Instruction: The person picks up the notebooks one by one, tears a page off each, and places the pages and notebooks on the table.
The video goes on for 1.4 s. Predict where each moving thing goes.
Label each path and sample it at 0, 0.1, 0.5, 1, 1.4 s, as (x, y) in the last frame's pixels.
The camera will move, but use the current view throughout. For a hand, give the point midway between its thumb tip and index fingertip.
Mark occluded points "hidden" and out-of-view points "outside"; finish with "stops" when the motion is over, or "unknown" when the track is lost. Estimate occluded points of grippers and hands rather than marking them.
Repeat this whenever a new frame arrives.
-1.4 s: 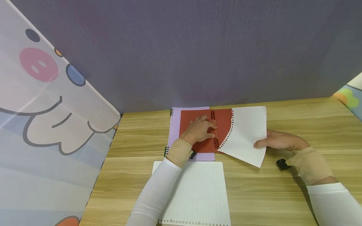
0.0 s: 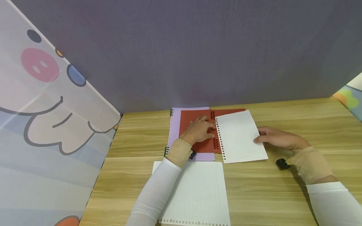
small lined notebook page: (240, 137) (240, 133) (242, 130) (248, 131) hidden
right hand: (255, 139) (254, 134) (258, 130) (267, 124) unknown

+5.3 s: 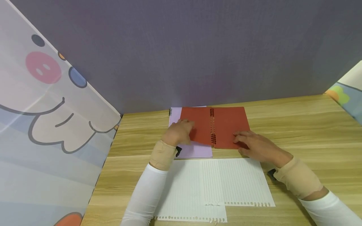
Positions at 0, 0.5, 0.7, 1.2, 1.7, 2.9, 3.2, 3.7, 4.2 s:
red spiral notebook: (215, 127) (217, 127) (217, 126) (228, 126) (229, 124) (231, 125) (231, 124) (229, 124) hidden
left hand: (191, 136) (182, 127) (186, 125) (218, 120) (228, 122) (222, 144) stops
right hand: (239, 148) (240, 148) (240, 148) (240, 147) (240, 139) (251, 127) (254, 127) (244, 141) unknown

